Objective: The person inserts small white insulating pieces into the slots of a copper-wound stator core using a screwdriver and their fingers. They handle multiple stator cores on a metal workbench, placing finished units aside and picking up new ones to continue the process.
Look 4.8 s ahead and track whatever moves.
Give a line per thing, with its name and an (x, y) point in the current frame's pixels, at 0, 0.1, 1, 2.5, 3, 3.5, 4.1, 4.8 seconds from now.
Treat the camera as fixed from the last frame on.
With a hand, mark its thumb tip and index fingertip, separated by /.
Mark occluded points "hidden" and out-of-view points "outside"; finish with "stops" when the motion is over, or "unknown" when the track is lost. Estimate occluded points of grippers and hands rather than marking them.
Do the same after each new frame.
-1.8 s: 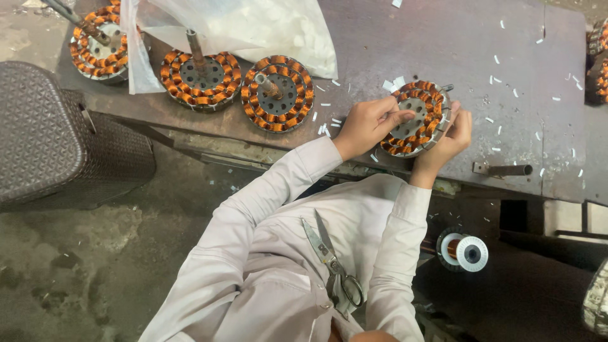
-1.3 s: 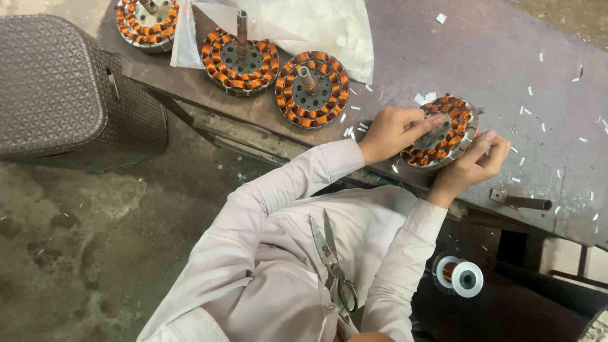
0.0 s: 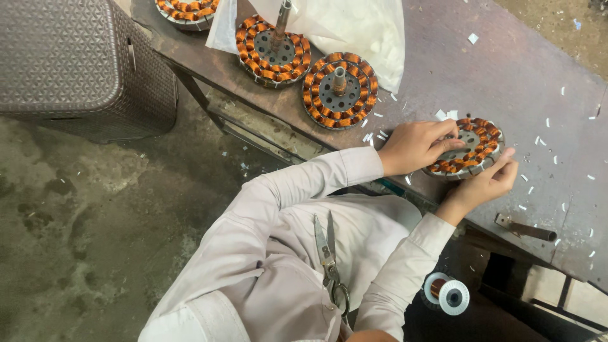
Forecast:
copper-wound stator core with shaft: (465, 148) (463, 147) (463, 145) (471, 148) (470, 147) (463, 149) (469, 135) (469, 134)
left hand: (460, 144)/(452, 136) (460, 142)/(450, 136) (457, 139)/(456, 134) (458, 147)/(456, 140) (461, 142)/(452, 137) (459, 135)/(451, 140) (456, 137)/(457, 129) (452, 131)/(457, 123)
right hand: (516, 153)/(492, 164) (518, 156)/(495, 167) (522, 167)/(510, 173) (529, 165)/(519, 175) (522, 165)/(513, 174) (517, 163)/(502, 173) (514, 157)/(501, 169) (513, 158)/(507, 164)

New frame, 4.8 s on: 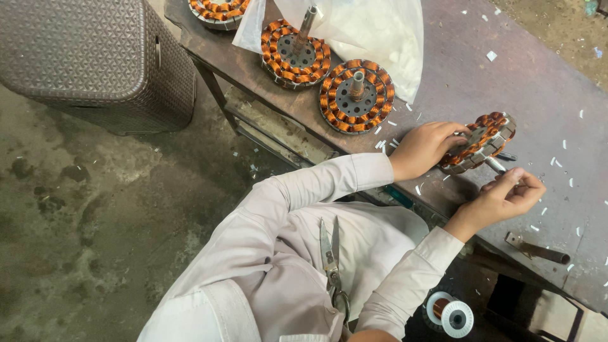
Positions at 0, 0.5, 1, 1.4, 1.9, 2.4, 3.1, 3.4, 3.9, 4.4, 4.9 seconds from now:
copper-wound stator core with shaft: (478, 143) (483, 150) (471, 150) (473, 148) (476, 145) (478, 146) (479, 151) (472, 155) (475, 149) (478, 142) (480, 141)
left hand: (461, 140)/(466, 132) (469, 146)/(465, 142) (467, 134)/(445, 149) (467, 139)/(458, 137) (461, 144)/(467, 135) (461, 143)/(466, 135) (465, 147)/(460, 142) (469, 143)/(449, 149) (465, 139)/(463, 135) (461, 141)/(470, 130) (462, 140)/(467, 130)
right hand: (521, 170)/(515, 176) (539, 180)/(527, 187) (527, 171)/(521, 186) (518, 167)/(512, 180) (515, 166)/(512, 173) (513, 167)/(513, 169) (526, 177)/(521, 183) (520, 175)/(516, 181) (515, 167)/(512, 179) (509, 165)/(514, 170) (509, 164)/(512, 158)

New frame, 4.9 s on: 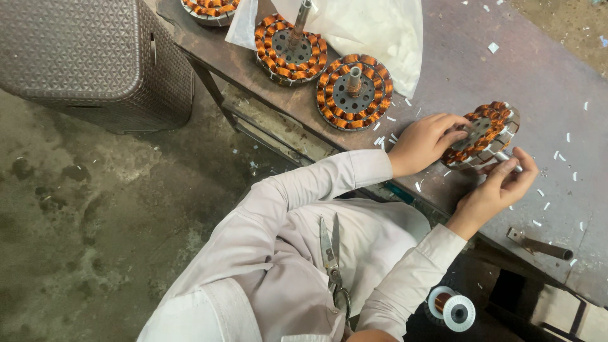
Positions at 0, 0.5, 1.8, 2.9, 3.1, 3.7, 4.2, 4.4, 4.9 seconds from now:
copper-wound stator core with shaft: (483, 136) (482, 148) (488, 139) (479, 156) (476, 157) (469, 156) (474, 149) stops
left hand: (464, 135)/(469, 125) (463, 142)/(465, 134) (464, 136)/(471, 122) (466, 148)/(466, 144) (468, 148)/(456, 150) (468, 141)/(444, 154) (470, 148)/(463, 145) (468, 145)/(467, 140) (468, 147)/(460, 144)
right hand: (512, 159)/(515, 152) (512, 171)/(514, 166) (514, 171)/(498, 174) (523, 182)/(524, 184) (525, 182)/(517, 184) (519, 177)/(503, 179) (512, 174)/(508, 167) (512, 174)/(509, 166) (513, 178)/(517, 177)

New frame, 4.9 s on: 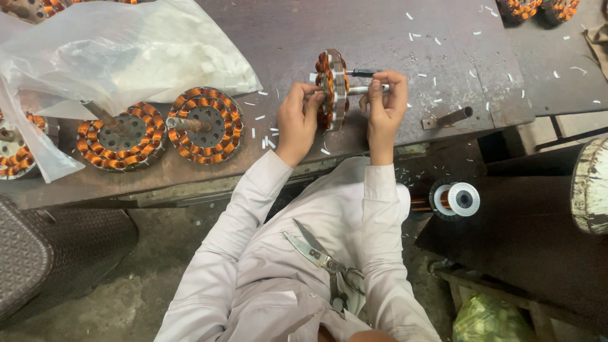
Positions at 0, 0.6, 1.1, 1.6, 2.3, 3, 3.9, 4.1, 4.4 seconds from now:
copper-wound stator core with shaft: (332, 89) (330, 90) (331, 90) (330, 82) (331, 91) (331, 90) (305, 44) (294, 34) (293, 37)
left hand: (320, 92)/(316, 93) (316, 84)/(312, 103) (318, 89)/(319, 84) (315, 89)/(317, 79) (320, 93)/(315, 100) (316, 86)/(315, 86) (313, 93)/(289, 72) (321, 95)/(306, 78) (329, 90)/(316, 80)
right hand: (374, 81)/(377, 77) (373, 77)/(378, 81) (366, 80)/(376, 77) (368, 80)/(374, 73) (376, 79)/(383, 79) (373, 78)/(374, 82) outside/(309, 31) outside/(294, 16) (289, 117)/(270, 65)

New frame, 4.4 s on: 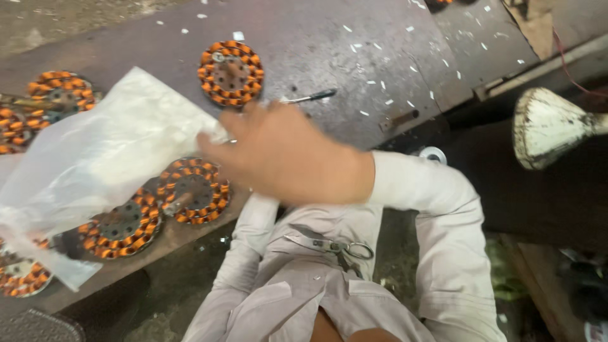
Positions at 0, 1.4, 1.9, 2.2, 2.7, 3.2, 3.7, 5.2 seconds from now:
copper-wound stator core with shaft: hidden hidden hidden hidden (377, 72) (294, 123) (287, 128) (289, 126)
right hand: (247, 174)/(218, 142) (376, 209)/(386, 199) (370, 203)/(373, 200) (370, 196)/(372, 194) (363, 179)/(367, 175) (322, 151)/(329, 139) (297, 135)/(296, 112) (307, 142)/(315, 118)

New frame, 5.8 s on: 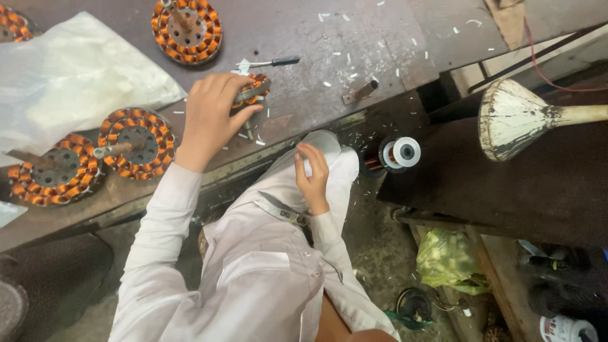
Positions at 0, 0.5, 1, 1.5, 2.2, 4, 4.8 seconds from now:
copper-wound stator core with shaft: (246, 93) (254, 85) outside outside outside stops
copper-wound stator core with shaft: hidden hidden hidden hidden outside outside (255, 119)
left hand: (255, 110)/(246, 84) (255, 97)/(256, 75) outside outside outside outside (260, 124)/(251, 103)
right hand: (298, 154)/(299, 144) (336, 173)/(343, 165) (334, 162)/(337, 165) (346, 151)/(360, 146) (351, 144)/(365, 139) (358, 136)/(366, 135) (307, 125)/(311, 117)

